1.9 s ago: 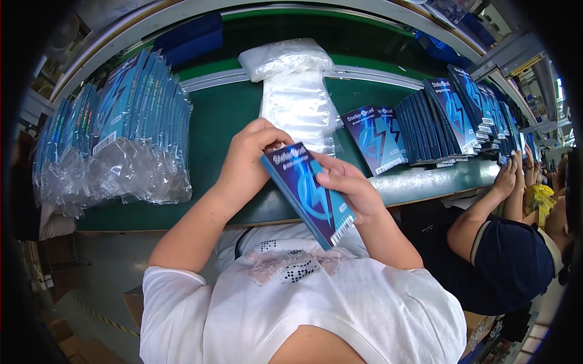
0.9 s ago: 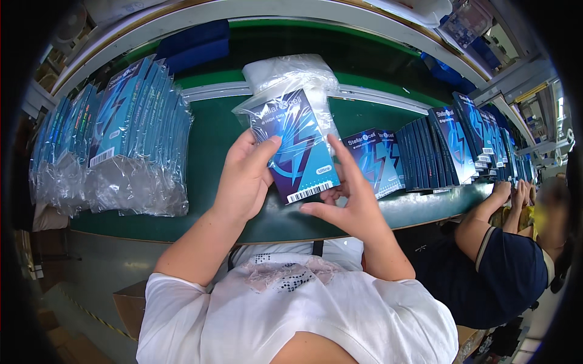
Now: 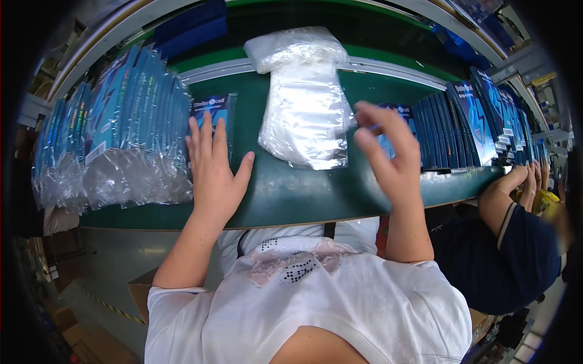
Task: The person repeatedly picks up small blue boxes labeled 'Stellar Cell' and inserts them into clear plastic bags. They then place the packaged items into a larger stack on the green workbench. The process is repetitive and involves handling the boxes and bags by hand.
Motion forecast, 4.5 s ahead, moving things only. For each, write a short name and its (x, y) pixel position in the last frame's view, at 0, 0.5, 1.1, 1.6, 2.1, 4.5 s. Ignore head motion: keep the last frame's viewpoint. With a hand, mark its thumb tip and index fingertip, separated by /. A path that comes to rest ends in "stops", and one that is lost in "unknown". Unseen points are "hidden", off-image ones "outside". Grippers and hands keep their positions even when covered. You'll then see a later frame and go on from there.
blue Stellar Cell box: (383, 136) (387, 134) (326, 194) (321, 174) (279, 120) (207, 133)
blue Stellar Cell box: (406, 137) (406, 137) (406, 137) (406, 137) (406, 137) (343, 211)
clear plastic bag: (213, 123) (210, 138) (210, 138) (210, 138) (210, 138) hidden
clear plastic bag: (308, 123) (309, 122) (313, 116) (305, 116) (268, 106) (209, 143)
left hand: (244, 152)/(229, 121) (291, 154)/(304, 143) (291, 151)/(301, 142) (286, 155)/(296, 141) (262, 104)/(270, 90) (303, 162)/(306, 155)
right hand: (359, 137)/(362, 110) (371, 142)/(401, 113) (337, 175)/(320, 149) (332, 158)/(334, 143) (304, 154)/(309, 114) (355, 193)/(341, 165)

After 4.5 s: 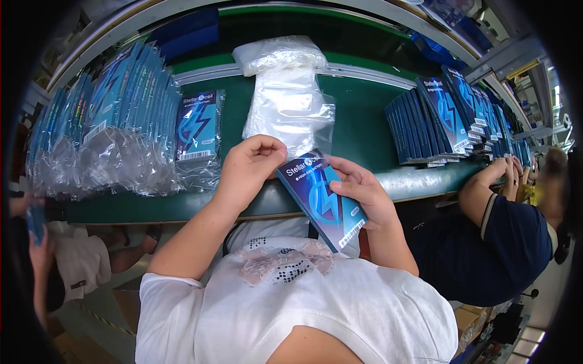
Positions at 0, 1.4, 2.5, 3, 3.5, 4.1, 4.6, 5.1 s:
blue Stellar Cell box: (322, 200) (302, 143) (197, 124) stops
clear plastic bag: (299, 123) (304, 138) (197, 132) stops
wrapped bundle of plastic bags: (280, 55) (280, 55) (273, 51) (323, 21) (338, 49) (343, 51) (337, 48) (333, 43)
flat stack of clear plastic bags: (288, 111) (288, 111) (288, 111) (288, 111) (288, 111) (301, 99) (299, 97) (297, 95)
left hand: (283, 156)/(286, 150) (277, 164)/(286, 136) (252, 141)/(283, 119) (273, 137)/(294, 112) (304, 147)/(294, 98) (284, 111)/(274, 89) (304, 141)/(303, 102) unknown
right hand: (333, 183)/(319, 160) (277, 217)/(255, 194) (294, 50)/(298, 38) (343, 29)/(350, 32) (336, 62)/(359, 50) (321, 114)/(326, 101) (343, 79)/(352, 54) (350, 54)/(354, 42)

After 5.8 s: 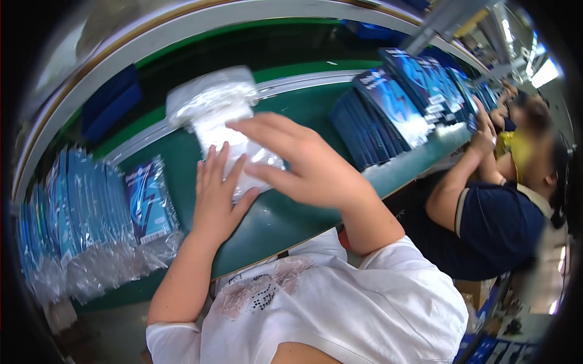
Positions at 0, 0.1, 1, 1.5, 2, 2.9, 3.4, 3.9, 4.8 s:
blue Stellar Cell box: (394, 105) (394, 105) (275, 211) (276, 200) (270, 199) (250, 172) (342, 152) (130, 199) (169, 200)
blue Stellar Cell box: hidden hidden (401, 115) (401, 115) (401, 115) (401, 115) (401, 115) (401, 115) (357, 115)
clear plastic bag: hidden hidden (244, 148) (255, 142) (251, 141) (231, 153) (339, 151) (122, 209) (174, 211)
left hand: (252, 189)/(244, 158) (246, 189)/(241, 164) (230, 167)/(236, 151) (212, 171)/(216, 156) (212, 158)/(216, 159) (246, 162)/(243, 145) (271, 165)/(286, 170) (168, 204)/(149, 177) (230, 176)/(233, 165)
right hand: (257, 170)/(236, 129) (330, 146)/(328, 109) (294, 196)/(265, 178) (280, 190)/(260, 161) (275, 188)/(254, 161) (279, 163)/(270, 163) (364, 136)/(366, 114) (247, 215)/(227, 190) (345, 145)/(367, 98)

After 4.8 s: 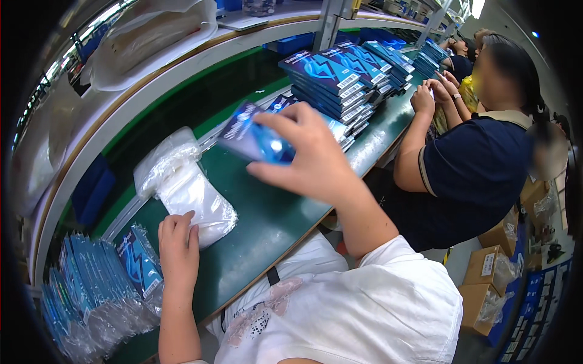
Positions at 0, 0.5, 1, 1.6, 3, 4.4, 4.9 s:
blue Stellar Cell box: (258, 138) (216, 245) (217, 231) (210, 223) (135, 257) stops
blue Stellar Cell box: hidden (303, 125) (303, 125) (303, 125) (294, 117) (220, 234) (197, 226)
clear plastic bag: (200, 205) (190, 194) (188, 194) (197, 205) (137, 256) (138, 266) (138, 266)
clear plastic bag: hidden hidden hidden hidden (198, 209) (188, 202) (173, 195)
left hand: (193, 227)/(192, 217) (184, 231)/(183, 219) (172, 230)/(171, 223) (181, 234)/(176, 227) (159, 260)/(137, 245) (177, 235)/(179, 224) (172, 229)/(170, 211)
right hand: (259, 168)/(261, 119) (208, 227)/(195, 226) (211, 214)/(199, 211) (207, 211)/(217, 213) (292, 138)/(302, 101) (214, 222)/(205, 201) (206, 243)/(204, 223)

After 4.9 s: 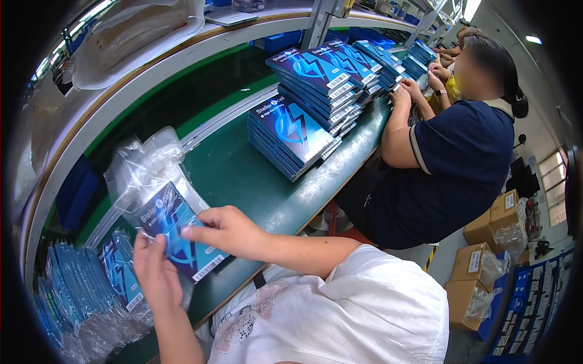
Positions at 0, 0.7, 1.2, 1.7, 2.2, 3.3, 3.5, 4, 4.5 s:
blue Stellar Cell box: (180, 232) (178, 224) (118, 260) (114, 273) stops
blue Stellar Cell box: (293, 129) (293, 129) (283, 122) (229, 208) (208, 235) (170, 241) (186, 210) (162, 244) (157, 275)
clear plastic bag: (155, 200) (180, 219) (121, 261) (121, 279) stops
clear plastic bag: hidden hidden (175, 216) (171, 220) (162, 215) (155, 228) (176, 200) (151, 236) (135, 261)
bagged blue Stellar Cell box: hidden hidden hidden hidden (65, 328) (65, 328) (66, 324) (129, 354) (129, 354)
left hand: (155, 236)/(153, 217) (158, 270)/(155, 245) (147, 263)/(117, 245) (175, 235)/(173, 220) (171, 224)/(167, 213) (174, 254)/(171, 232) unknown
right hand: (191, 249)/(187, 229) (185, 309)/(159, 308) (279, 133)/(289, 103) (222, 179)/(209, 187) (200, 216)/(186, 205) (198, 223)/(196, 209) (210, 197)/(215, 196) (179, 216)/(187, 220) (196, 280)/(185, 239)

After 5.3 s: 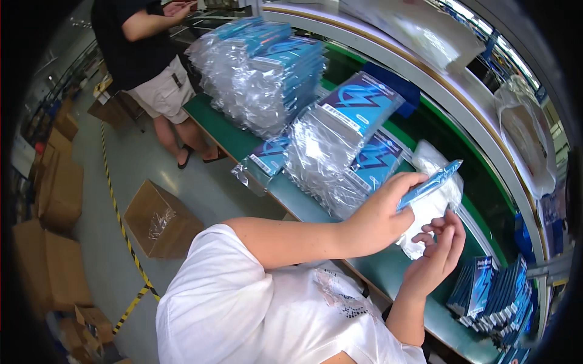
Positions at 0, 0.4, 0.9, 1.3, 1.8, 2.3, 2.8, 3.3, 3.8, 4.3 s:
blue Stellar Cell box: (428, 186) (381, 167) (377, 166) (377, 166) hidden hidden hidden hidden hidden hidden
clear plastic bag: (428, 186) (376, 174) (370, 176) (370, 176) hidden hidden hidden hidden hidden hidden
bagged blue Stellar Cell box: (271, 157) (275, 154) (279, 152) (218, 138) (454, 197) (375, 166) (373, 160) stops
stack of bagged blue boxes: (260, 75) (260, 75) (260, 75) (260, 75) (260, 75) (260, 75) (260, 75) (251, 72) (258, 71) (247, 68)
left hand: (412, 213)/(426, 184) (329, 220)/(340, 199) (278, 177)/(262, 143) (204, 176)/(193, 137) (387, 239)/(408, 140) (291, 116)/(311, 125) (254, 129)/(272, 131) (308, 129)/(315, 115) (301, 128)/(310, 108) (289, 115)/(296, 102)
right hand: (445, 229)/(442, 211) (396, 170)/(393, 171) (395, 173)/(413, 168) (390, 214)/(398, 194) (455, 204)/(442, 193) (383, 165)/(391, 195) (390, 187)/(379, 186) (408, 194)/(397, 191) (407, 198)/(395, 194) (408, 199)/(395, 193)

